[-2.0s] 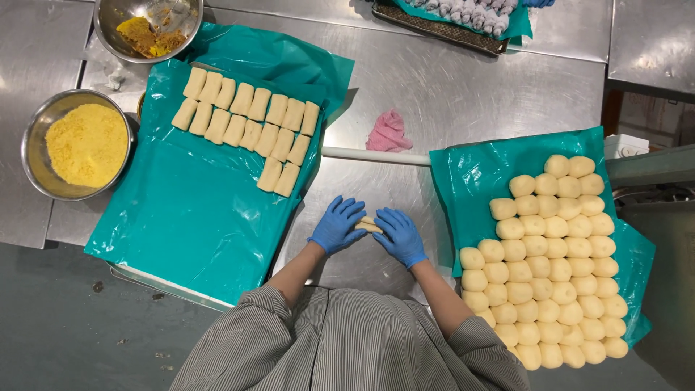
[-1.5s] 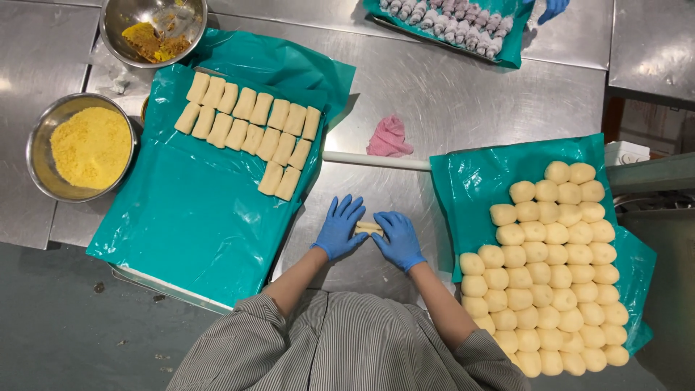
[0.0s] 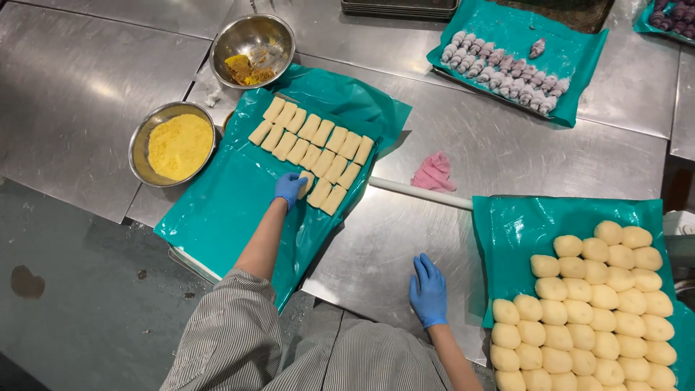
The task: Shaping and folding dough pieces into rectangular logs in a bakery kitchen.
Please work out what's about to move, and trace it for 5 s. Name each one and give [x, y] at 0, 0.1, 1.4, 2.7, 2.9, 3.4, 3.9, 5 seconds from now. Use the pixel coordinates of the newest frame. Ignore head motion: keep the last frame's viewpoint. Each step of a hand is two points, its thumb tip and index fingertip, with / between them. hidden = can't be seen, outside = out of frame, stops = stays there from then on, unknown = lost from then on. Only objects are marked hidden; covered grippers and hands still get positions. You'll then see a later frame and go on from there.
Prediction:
white rolling pin: [420, 193] [420, 193] [420, 193] [420, 193] [420, 193] [418, 202] [407, 272] [406, 256]
pale dough piece: [505, 312] [505, 312] hidden [401, 256] [404, 255] [408, 260] [402, 257] [402, 257]
left hand: [307, 177]/[302, 175] [308, 179]/[302, 176] [338, 185]/[332, 170] [400, 256]/[397, 243] [411, 253]/[406, 234] [418, 255]/[418, 238] [387, 268]/[388, 244] [401, 210]/[395, 184]
right hand: [412, 277]/[417, 257] [413, 278]/[416, 258] [496, 281]/[499, 263] [406, 263]/[411, 248] [435, 249]/[443, 233] [436, 224]/[440, 206] [424, 282]/[432, 261] [434, 227]/[433, 214]

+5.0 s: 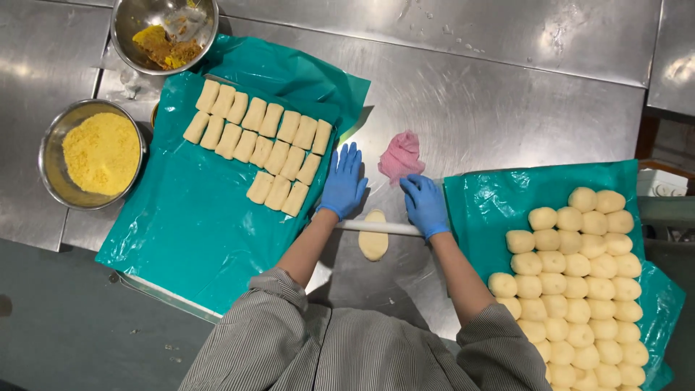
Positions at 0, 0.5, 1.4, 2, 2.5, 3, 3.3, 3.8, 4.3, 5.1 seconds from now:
white rolling pin: [378, 227] [377, 257] [380, 216] [382, 186] [380, 168] stops
pale dough piece: [374, 236] [374, 236] [374, 236] [374, 236] [369, 242] [368, 250] [367, 246] [369, 244] [370, 237] [371, 236]
left hand: [367, 180]/[357, 151] [353, 248]/[342, 221] [359, 187]/[350, 161] [366, 189]/[368, 179] [369, 226]/[372, 210] [365, 247]/[366, 223] [361, 266]/[361, 239] [367, 273]/[357, 225] [368, 255]/[361, 210] [368, 250]/[367, 222]
right hand: [404, 193]/[402, 179] [386, 261]/[399, 234] [402, 193]/[409, 170] [400, 193]/[397, 185] [378, 223]/[377, 204] [381, 240]/[380, 221] [365, 278]/[374, 229] [368, 267]/[383, 225] [371, 256]/[385, 209] [374, 245]/[380, 221]

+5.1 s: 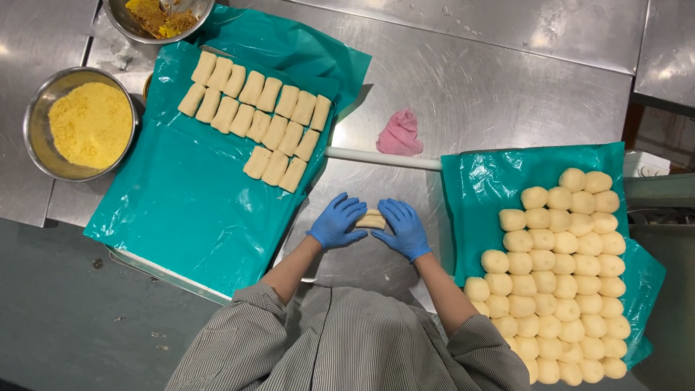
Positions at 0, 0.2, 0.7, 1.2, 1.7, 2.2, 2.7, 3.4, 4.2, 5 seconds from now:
pale dough piece: [370, 219] [371, 222] [370, 222] [363, 230] [331, 195] [246, 147] [242, 145] stops
pale dough piece: [494, 261] [494, 261] [494, 261] [494, 261] [494, 261] [494, 261] [494, 261] [490, 247] [372, 220] [377, 220]
left hand: [366, 235]/[366, 208] [365, 233]/[366, 207] [367, 231]/[364, 214] [359, 223]/[363, 210] [330, 194]/[330, 186] [245, 140]/[243, 137] [244, 139]/[236, 133] [322, 184]/[323, 174] [366, 222]/[363, 206] [376, 200]/[382, 187]
right hand: [372, 230]/[378, 206] [372, 233]/[375, 210] [369, 227]/[374, 211] [373, 237]/[363, 231] [336, 194]/[339, 182] [361, 197]/[364, 185] [374, 211]/[374, 197] [490, 252]/[490, 240] [384, 231]/[386, 210] [401, 186]/[404, 173]

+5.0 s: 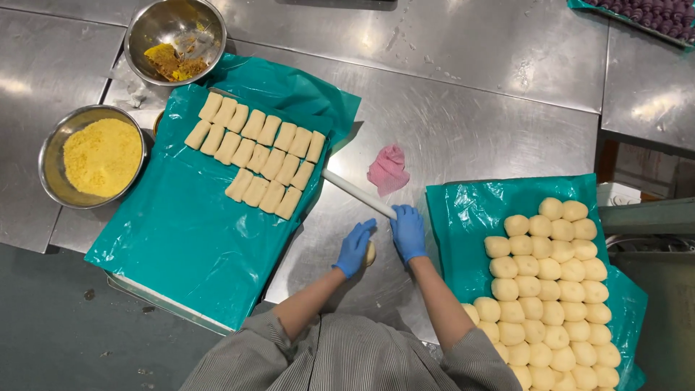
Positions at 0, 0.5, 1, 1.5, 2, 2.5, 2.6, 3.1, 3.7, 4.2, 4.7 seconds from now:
white rolling pin: [367, 199] [372, 260] [367, 228] [371, 231] [375, 256] [370, 293] [367, 304] [376, 224] [380, 205] stops
pale dough piece: [369, 252] [368, 247] [368, 247] [368, 247] [368, 247] [368, 247] [368, 247] [368, 247] [367, 252] [367, 267] [366, 277]
left hand: [368, 233]/[374, 221] [347, 261]/[345, 236] [354, 204]/[347, 178] [356, 211]/[350, 184] [353, 236]/[342, 210] [342, 293]/[343, 271] [338, 304]/[341, 287] [359, 198]/[351, 173] [372, 237]/[373, 214] [366, 252]/[369, 235] [363, 267]/[367, 247]
right hand: [392, 221]/[395, 208] [389, 274]/[389, 256] [383, 226]/[390, 203] [393, 218]/[393, 206] [392, 248]/[408, 227] [382, 303]/[387, 284] [385, 314]/[386, 298] [395, 206]/[408, 183] [375, 237]/[381, 216] [377, 250]/[376, 231] [376, 263]/[375, 244]

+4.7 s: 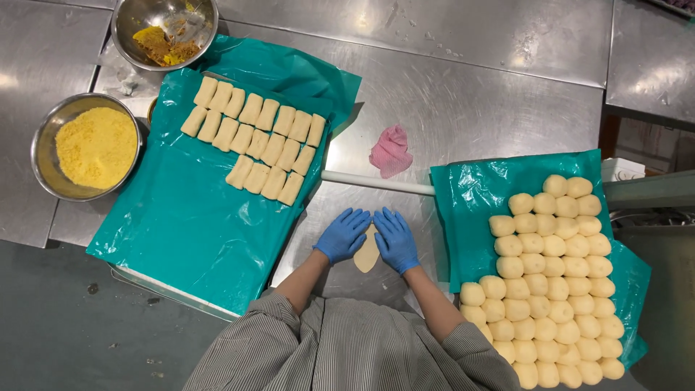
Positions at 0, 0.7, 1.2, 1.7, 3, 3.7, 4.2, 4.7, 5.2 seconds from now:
pale dough piece: [367, 245] [367, 238] [369, 232] [368, 230] [369, 232] [357, 245] [318, 196] [280, 174] [235, 153]
left hand: [363, 239]/[367, 218] [366, 261]/[359, 213] [368, 250]/[363, 203] [363, 244]/[363, 201] [366, 239]/[365, 223] [360, 232]/[368, 228] [321, 198]/[322, 187] [281, 176]/[283, 171] [233, 148]/[235, 146]
right hand: [376, 233]/[375, 215] [368, 265]/[380, 222] [369, 252]/[383, 207] [370, 245]/[383, 203] [367, 236]/[371, 224] [368, 254]/[364, 254] [328, 202]/[329, 184] [282, 190]/[296, 156] [302, 192]/[320, 164]

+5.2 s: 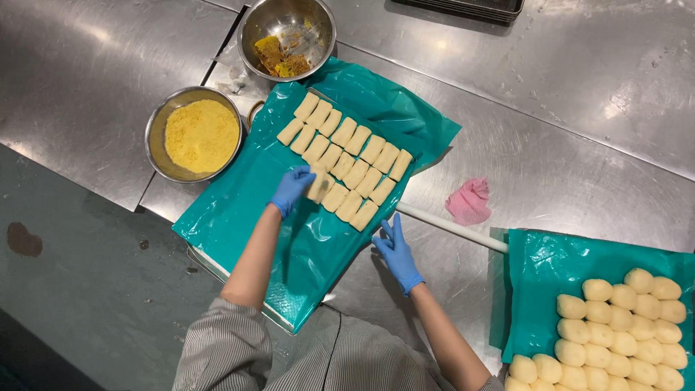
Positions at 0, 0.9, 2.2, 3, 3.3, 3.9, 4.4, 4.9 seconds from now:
white rolling pin: [453, 227] [453, 227] [453, 227] [453, 227] [453, 227] [445, 229] [428, 295] [434, 253]
pale dough piece: [316, 181] [307, 176] stops
pale dough piece: [638, 280] [638, 280] [627, 267] [418, 268] [419, 270] [419, 274] stops
left hand: [314, 175]/[314, 173] [308, 172]/[302, 165] [406, 264]/[410, 258] [414, 267]/[416, 261] [417, 269]/[415, 259] [447, 280]/[450, 254] [405, 294]/[408, 274] [423, 224]/[418, 197]
right hand: [376, 238]/[398, 213] [409, 270]/[423, 252] [627, 273]/[646, 266] [420, 285]/[431, 263] [426, 283]/[436, 266] [455, 249]/[466, 229] [443, 306]/[450, 291] [458, 241]/[470, 219]

